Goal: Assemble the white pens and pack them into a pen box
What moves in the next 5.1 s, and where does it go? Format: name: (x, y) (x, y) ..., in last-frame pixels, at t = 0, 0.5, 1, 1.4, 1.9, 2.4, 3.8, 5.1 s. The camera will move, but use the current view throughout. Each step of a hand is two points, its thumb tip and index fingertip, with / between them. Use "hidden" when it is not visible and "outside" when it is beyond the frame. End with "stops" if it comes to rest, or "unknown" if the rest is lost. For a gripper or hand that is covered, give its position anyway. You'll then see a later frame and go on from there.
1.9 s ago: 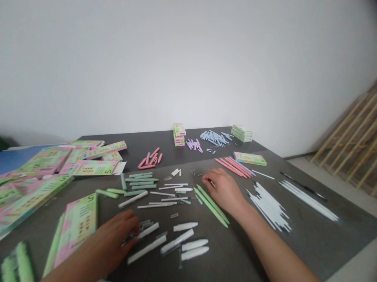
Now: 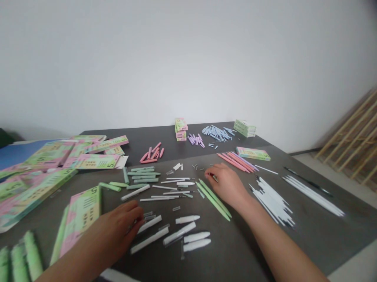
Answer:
white ink refill: (165, 197) (165, 197) (165, 197) (165, 202) (164, 208) (164, 207) (212, 167) (196, 193)
white ink refill: (157, 199) (157, 199) (157, 199) (155, 209) (156, 210) stops
green pen: (216, 198) (216, 198) (225, 191) stops
left hand: (143, 220)/(140, 229) (125, 215)/(128, 220) unknown
right hand: (209, 175)/(206, 178) (207, 176)/(205, 180) (187, 196)/(184, 194) (181, 195)/(180, 197) (177, 202)/(173, 206) (174, 209)/(170, 212) (218, 155)/(217, 160) (196, 182)/(192, 193)

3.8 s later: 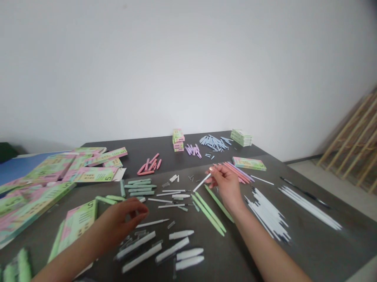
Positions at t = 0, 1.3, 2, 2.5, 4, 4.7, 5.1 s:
white pen barrel: hidden (133, 204) (149, 241) (150, 247) (126, 214) (170, 278) (179, 279)
white ink refill: (204, 181) (187, 207) (176, 214) (168, 220) (192, 199) (190, 209) (197, 203)
left hand: (147, 212)/(147, 216) (127, 210)/(130, 209) (143, 251)/(152, 245) (153, 254)/(158, 256) (129, 224)/(132, 217) (167, 281)/(174, 274) outside/(185, 265)
right hand: (210, 168)/(210, 173) (188, 196)/(185, 207) (194, 195)/(185, 203) (170, 213)/(166, 222) (198, 184)/(194, 193) (191, 192)/(189, 205) (196, 186)/(192, 197)

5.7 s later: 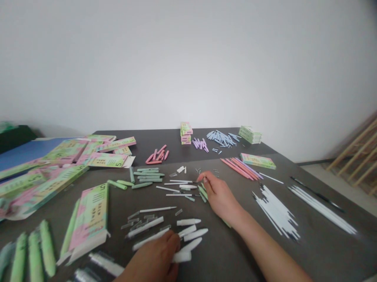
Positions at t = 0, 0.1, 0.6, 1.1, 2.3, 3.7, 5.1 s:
white pen barrel: (178, 257) (176, 256) (178, 255) (178, 259) (135, 199) (130, 196) (131, 194)
left hand: (170, 265)/(180, 260) (169, 261)/(177, 260) (173, 260)/(180, 259) (169, 267)/(180, 261) (154, 200)/(158, 194) (150, 194)/(132, 210) (149, 197)/(143, 206)
right hand: (205, 180)/(199, 183) (205, 180)/(200, 185) (207, 181)/(201, 185) (207, 184)/(201, 187) (197, 190)/(194, 192) (184, 203)/(176, 204) (187, 206)/(185, 209)

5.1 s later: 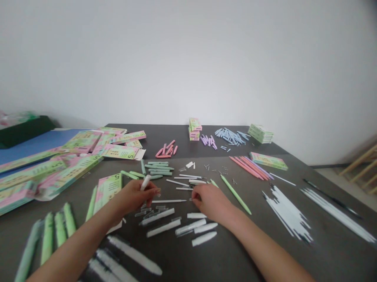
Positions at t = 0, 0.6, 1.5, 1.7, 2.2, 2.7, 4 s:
white pen barrel: (145, 184) (148, 187) (148, 187) (150, 188) (149, 193) (149, 185) hidden
left hand: (162, 188)/(156, 196) (167, 195)/(164, 197) (169, 195)/(167, 197) (169, 195)/(164, 199) (169, 193)/(169, 195) (167, 189)/(166, 190) unknown
right hand: (197, 199)/(195, 202) (185, 210)/(183, 210) (187, 204)/(185, 207) (197, 196)/(195, 198) (203, 195)/(202, 197) (211, 183)/(207, 187) (237, 156)/(231, 152)

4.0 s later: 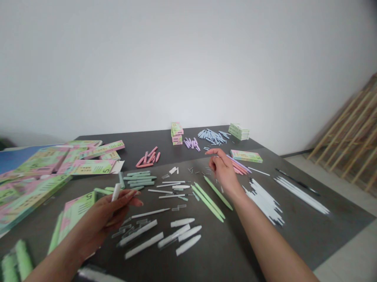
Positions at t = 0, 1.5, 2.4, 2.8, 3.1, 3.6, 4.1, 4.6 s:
white pen barrel: hidden (114, 198) (128, 209) (132, 214) (136, 215) (122, 199) (130, 203) (114, 201)
white ink refill: (218, 177) hidden (174, 203) (172, 210) (172, 210) (187, 190) (191, 197) (195, 198)
small white pen plunger: (177, 170) (174, 167) (158, 208) (159, 213) (159, 213) (176, 193) (185, 203) (188, 202)
small clear pen cap: hidden hidden hidden (152, 215) (155, 213) (143, 198) hidden hidden
right hand: (213, 157)/(208, 155) (176, 173)/(178, 175) (166, 208)/(163, 208) (161, 213)/(158, 216) (163, 212)/(161, 220) (181, 190)/(180, 195) (191, 199)/(187, 200) (195, 199)/(191, 200)

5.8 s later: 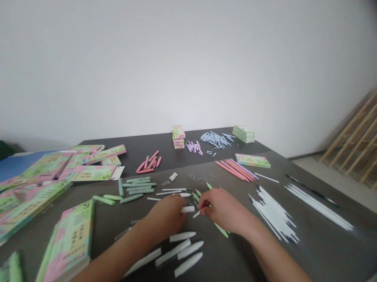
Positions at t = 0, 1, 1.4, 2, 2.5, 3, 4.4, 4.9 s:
white pen barrel: (186, 210) (124, 223) (126, 222) (131, 232) (137, 243) (117, 208) (107, 227) hidden
white ink refill: (203, 210) (176, 215) (174, 220) (165, 231) (180, 213) (193, 199) (195, 209) (192, 213)
small white pen plunger: (197, 215) (163, 218) (161, 222) (156, 231) (162, 235) (182, 199) (187, 213) (185, 215)
small clear pen cap: hidden (151, 224) (152, 225) (151, 233) (157, 236) (137, 209) hidden hidden
left hand: (178, 213)/(182, 215) (152, 216)/(149, 223) (152, 216)/(150, 226) (156, 223)/(154, 235) (158, 229)/(159, 236) (137, 210)/(137, 208) (115, 231)/(111, 236) unknown
right hand: (204, 211)/(200, 214) (172, 220)/(170, 219) (170, 225)/(166, 226) (166, 233)/(161, 236) (166, 225)/(172, 245) (188, 197)/(191, 210) (194, 210)/(192, 213) (193, 215)/(191, 217)

